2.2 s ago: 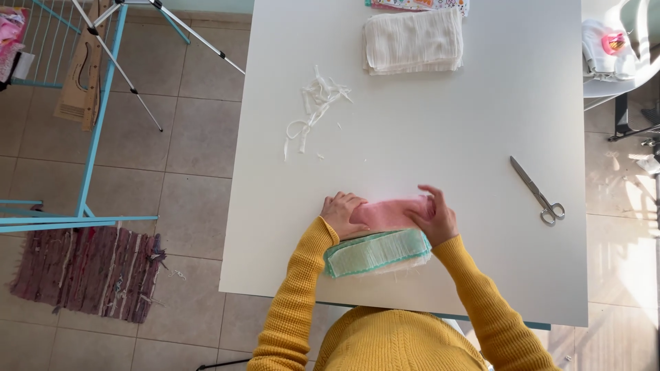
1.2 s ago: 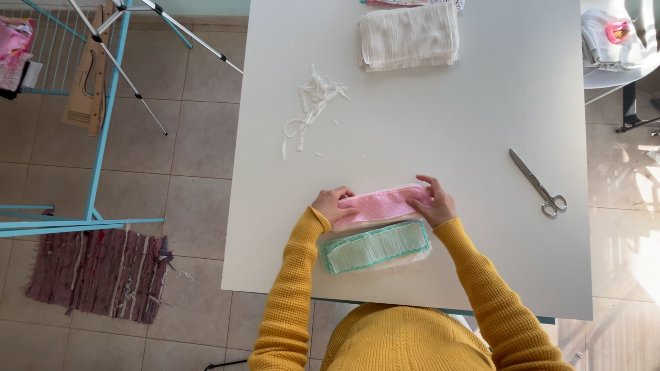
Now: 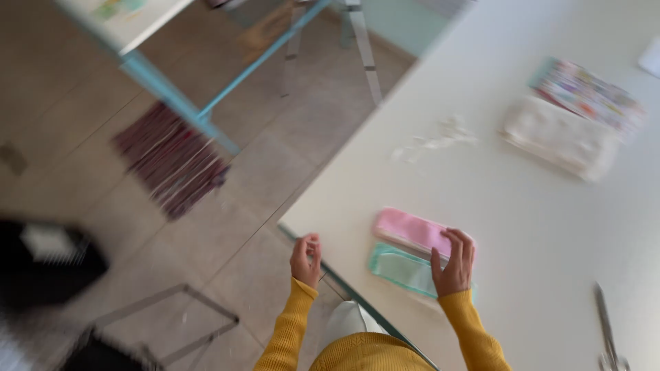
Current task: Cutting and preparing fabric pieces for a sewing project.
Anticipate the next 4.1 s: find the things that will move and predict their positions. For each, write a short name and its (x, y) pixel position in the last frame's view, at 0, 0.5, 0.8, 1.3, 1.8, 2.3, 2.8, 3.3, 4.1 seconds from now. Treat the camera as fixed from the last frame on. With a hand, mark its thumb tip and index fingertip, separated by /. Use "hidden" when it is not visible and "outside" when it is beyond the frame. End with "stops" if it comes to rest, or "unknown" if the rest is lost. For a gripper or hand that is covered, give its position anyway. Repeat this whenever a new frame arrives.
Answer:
left hand: (318, 243)/(317, 237) outside outside outside outside outside outside outside outside
right hand: (435, 248)/(444, 232) (358, 301)/(349, 296) unknown

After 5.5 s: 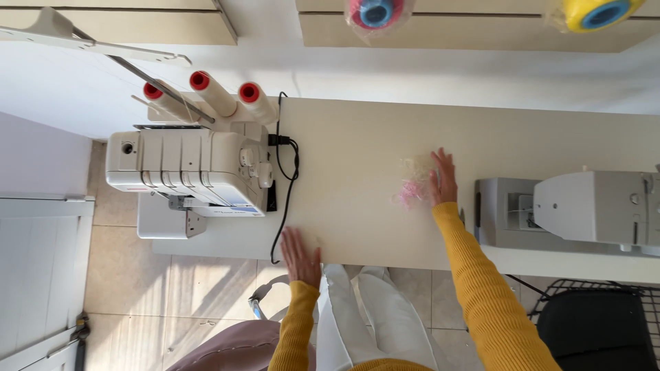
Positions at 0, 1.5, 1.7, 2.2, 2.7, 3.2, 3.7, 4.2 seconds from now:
bunch of pastel thread scraps: (416, 182) (344, 271) (341, 293) (333, 295) (313, 319) hidden hidden hidden
left hand: (318, 247)/(294, 228) (340, 248)/(341, 259) (333, 264)/(335, 281) (329, 261)/(353, 274) (323, 299)/(337, 310) outside outside outside
right hand: (428, 172)/(431, 154) (407, 210)/(416, 187) (423, 143)/(450, 120) (342, 241)/(324, 209) (395, 274)/(411, 247) outside outside outside

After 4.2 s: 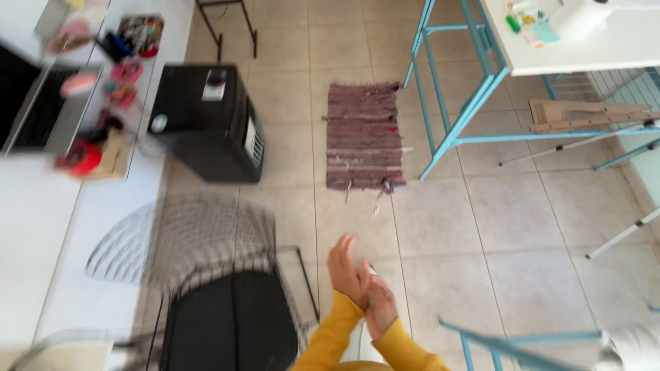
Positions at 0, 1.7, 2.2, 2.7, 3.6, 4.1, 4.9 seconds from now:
smartphone in blue case: hidden (419, 33) (419, 33) (419, 33) (386, 154) (437, 164) (458, 222)
right hand: (379, 281)/(369, 271) (276, 66)/(264, 80) (369, 155)/(367, 160) (370, 152)/(366, 136) (392, 128)/(373, 143) (434, 133)/(411, 153) (468, 186)/(445, 212)

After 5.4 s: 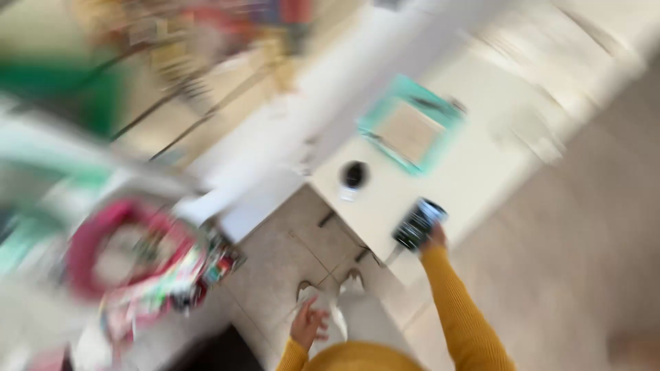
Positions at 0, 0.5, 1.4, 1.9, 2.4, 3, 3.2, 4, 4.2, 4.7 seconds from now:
left hand: (324, 310)/(319, 293) (369, 289)/(367, 280) unknown
right hand: (433, 214)/(424, 209) (358, 187)/(350, 193) (163, 324)/(177, 328) unknown

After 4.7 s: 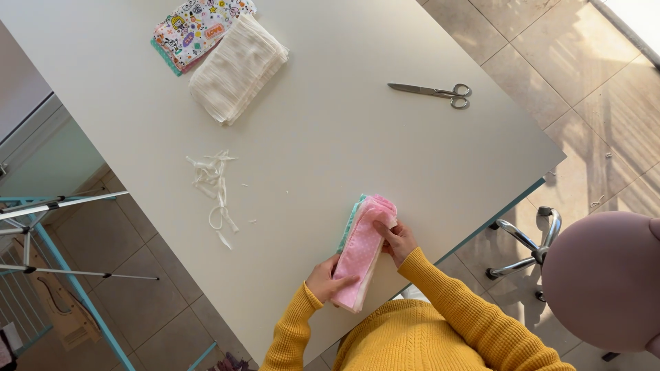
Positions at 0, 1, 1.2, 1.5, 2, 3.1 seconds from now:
pink fabric stack: (364, 253) (363, 250) (358, 256) (356, 248) (367, 251) (591, 355)
mint green fabric stack: (352, 225) (338, 230) (338, 237) (342, 231) (383, 277) outside
large metal scissors: (432, 93) (432, 93) (432, 93) (432, 93) (432, 140) outside
left hand: (358, 277)/(352, 257) (366, 241)/(341, 223) (366, 248)/(344, 238) (367, 245)/(342, 228) (369, 259)/(365, 237) outside
right hand: (378, 224)/(374, 220) (372, 227)/(369, 221) (372, 231)/(366, 227) (389, 190)/(395, 177) (434, 160)/(445, 149) outside

